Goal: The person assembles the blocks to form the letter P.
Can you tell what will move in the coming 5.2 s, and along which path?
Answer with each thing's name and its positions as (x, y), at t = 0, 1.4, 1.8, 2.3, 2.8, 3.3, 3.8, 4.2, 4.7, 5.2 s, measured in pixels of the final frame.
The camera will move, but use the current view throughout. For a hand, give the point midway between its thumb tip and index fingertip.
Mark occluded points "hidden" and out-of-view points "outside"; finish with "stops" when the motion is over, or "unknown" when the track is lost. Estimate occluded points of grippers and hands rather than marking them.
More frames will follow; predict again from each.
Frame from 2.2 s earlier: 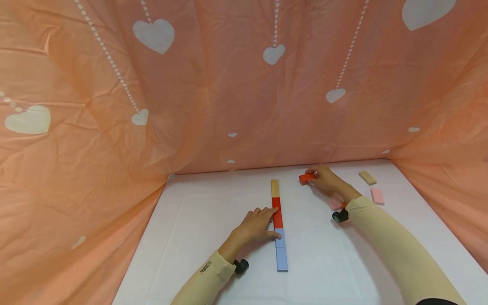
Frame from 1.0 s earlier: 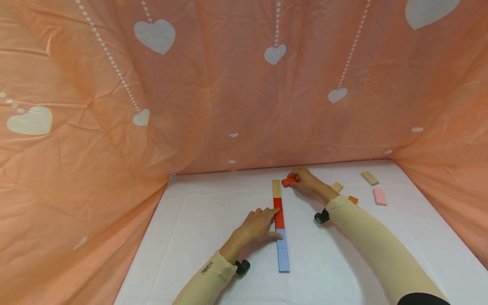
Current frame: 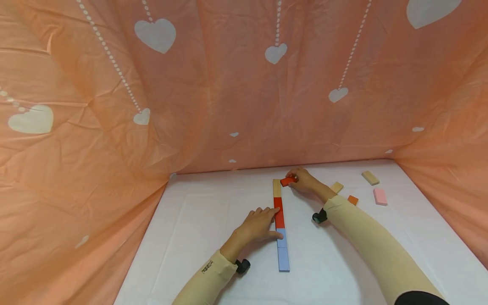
natural wood rectangular block: (336, 187) (336, 187) (336, 187) (335, 189) (334, 190) (324, 186) (315, 183) (309, 181) (305, 180) (304, 180)
right hand: (285, 182) (311, 180) (327, 182) (333, 189) (331, 191) (322, 187) (312, 184) (306, 182) stops

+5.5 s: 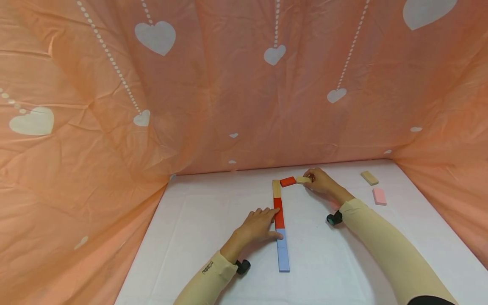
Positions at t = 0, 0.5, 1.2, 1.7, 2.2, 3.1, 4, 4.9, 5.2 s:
orange rectangular block: (349, 206) (349, 206) (349, 206) (349, 206) (349, 206) (351, 203) (341, 193) (321, 187) (318, 188)
right hand: (302, 182) (301, 182) (308, 177) (324, 182) (340, 194) (347, 207) (337, 194) (317, 189) (315, 190)

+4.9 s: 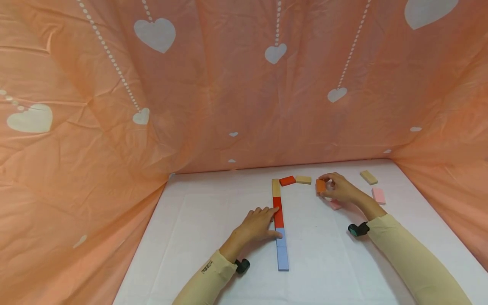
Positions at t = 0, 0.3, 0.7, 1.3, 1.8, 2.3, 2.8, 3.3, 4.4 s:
small pink square block: (335, 205) (335, 205) (335, 205) (335, 205) (335, 205) (335, 205) (335, 205) (336, 204) (308, 205)
right hand: (317, 188) (314, 189) (313, 189) (313, 189) (313, 188) (321, 190) (331, 204) (332, 206) (306, 208)

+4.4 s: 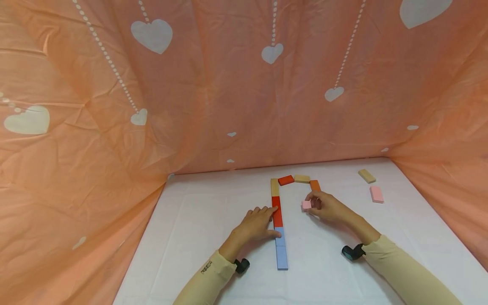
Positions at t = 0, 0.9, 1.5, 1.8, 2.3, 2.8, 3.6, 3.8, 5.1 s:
small pink square block: (307, 204) (288, 206) stops
right hand: (305, 208) (286, 209) (283, 209) (282, 209) (287, 207) (311, 201) (357, 189) (364, 188) (371, 196)

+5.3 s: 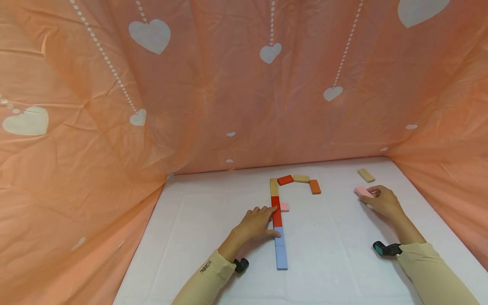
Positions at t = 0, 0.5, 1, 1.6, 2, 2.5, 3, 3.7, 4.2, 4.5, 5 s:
pink rectangular block: (364, 192) (347, 191) (329, 198) (310, 203) (301, 205) stops
right hand: (364, 195) (343, 195) (325, 201) (306, 205) (297, 207) (295, 207) (293, 207) (294, 207) (296, 205) (309, 196) (339, 180)

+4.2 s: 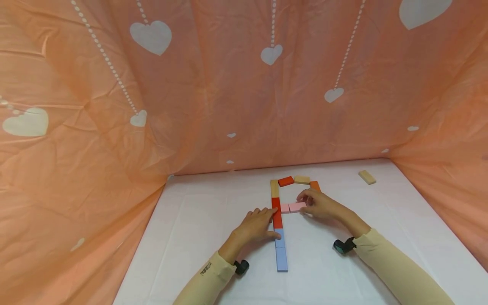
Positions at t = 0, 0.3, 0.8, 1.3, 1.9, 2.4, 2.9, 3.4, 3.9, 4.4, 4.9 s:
natural wood rectangular block: (367, 177) (367, 177) (367, 177) (367, 177) (367, 176) (367, 176) (367, 177) (358, 180) (349, 185) (339, 191) (328, 198)
right hand: (297, 207) (310, 198) (340, 182) (359, 175) (367, 176) (366, 178) (366, 179) (357, 181) (345, 187) (335, 193) (326, 200)

